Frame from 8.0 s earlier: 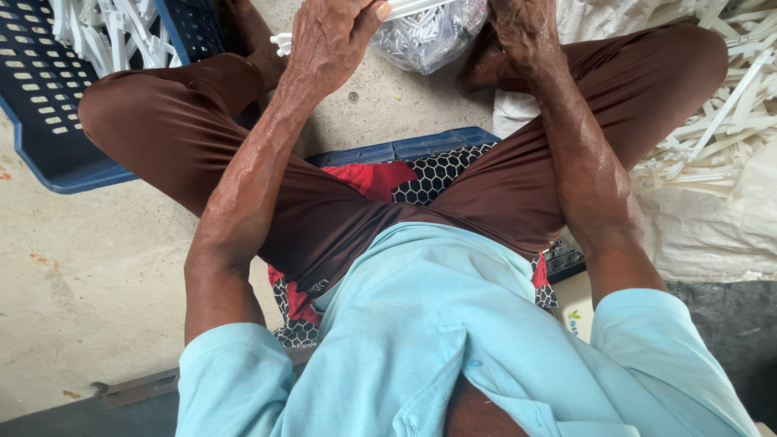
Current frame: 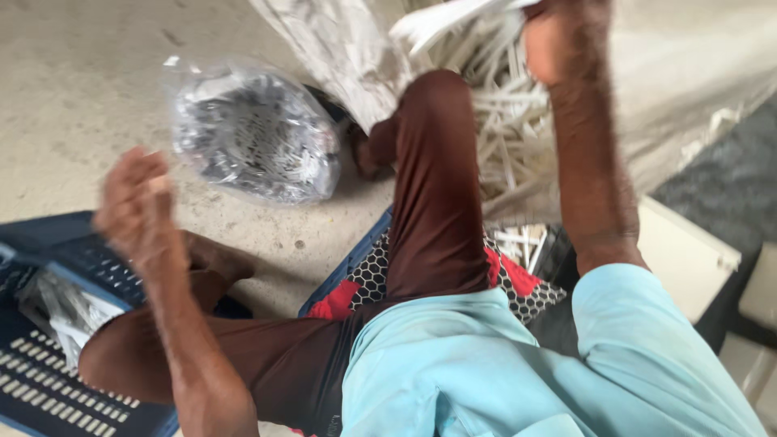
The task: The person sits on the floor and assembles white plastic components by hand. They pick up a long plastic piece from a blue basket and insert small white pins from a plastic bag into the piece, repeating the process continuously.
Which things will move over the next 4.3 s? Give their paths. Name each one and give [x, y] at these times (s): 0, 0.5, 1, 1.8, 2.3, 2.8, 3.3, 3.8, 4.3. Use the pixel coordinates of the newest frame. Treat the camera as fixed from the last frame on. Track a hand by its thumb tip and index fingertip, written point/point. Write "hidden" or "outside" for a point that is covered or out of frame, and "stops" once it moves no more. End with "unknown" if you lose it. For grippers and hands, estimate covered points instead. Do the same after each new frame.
bundle of long white plastic strips: hidden hidden hidden hidden hidden hidden [144, 243] [147, 199] [156, 201]
handful of small white pins: hidden hidden hidden [269, 153] [253, 152] [267, 174] [267, 172] [253, 146] [260, 145]

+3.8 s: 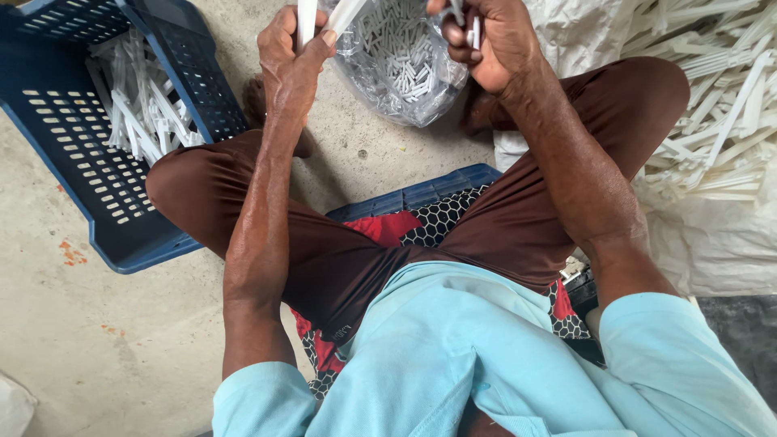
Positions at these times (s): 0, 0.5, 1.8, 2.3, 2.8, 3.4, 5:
bundle of long white plastic strips: [328, 17] [329, 25] hidden hidden [330, 2] [324, 57] [296, 29]

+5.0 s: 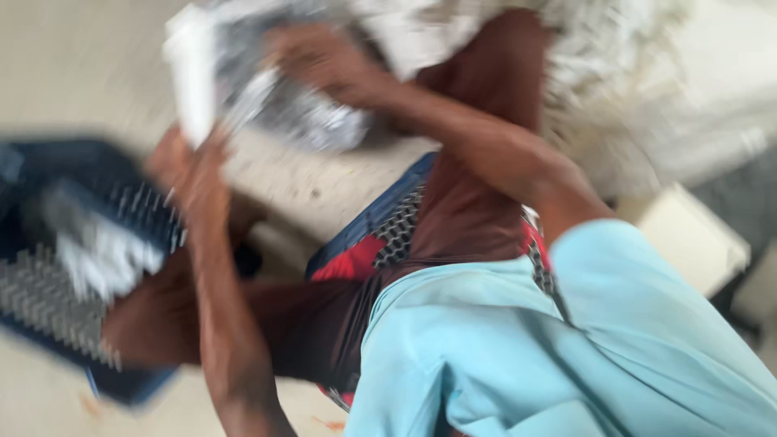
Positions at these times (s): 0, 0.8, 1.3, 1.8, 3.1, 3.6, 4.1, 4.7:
bundle of long white plastic strips: [197, 85] [254, 110] [255, 102] [241, 96] [262, 99] [265, 99] [271, 96] [278, 94]
left hand: [222, 129]/[211, 130] [247, 124]/[237, 130] [256, 115]/[246, 115] [237, 103]/[230, 110] [246, 107]/[233, 111] [248, 108]/[234, 111] [250, 104]/[242, 117] [266, 115]/[262, 127]
right hand: [295, 70]/[278, 55] [272, 62]/[251, 4] unknown

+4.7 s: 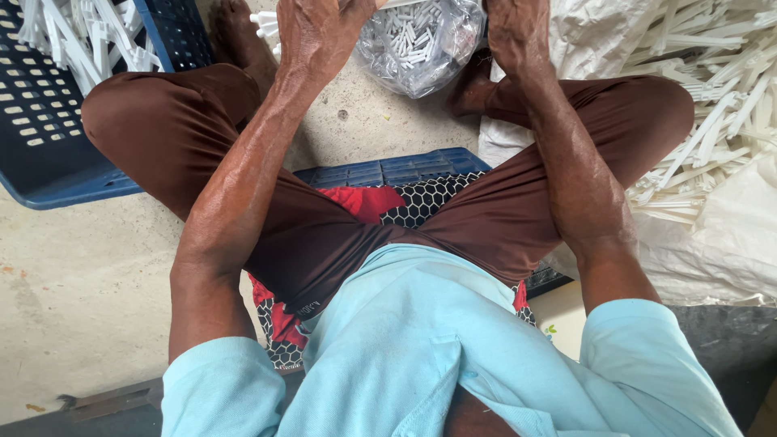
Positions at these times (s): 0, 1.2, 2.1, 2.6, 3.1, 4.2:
bundle of long white plastic strips: [391, 2] [269, 29] [264, 40] hidden hidden hidden
handful of small white pins: hidden hidden hidden [468, 10] outside hidden
left hand: [367, 14]/[352, 21] [362, 17]/[352, 23] [342, 8]/[336, 15] unknown
right hand: outside outside outside/[476, 0] outside outside outside

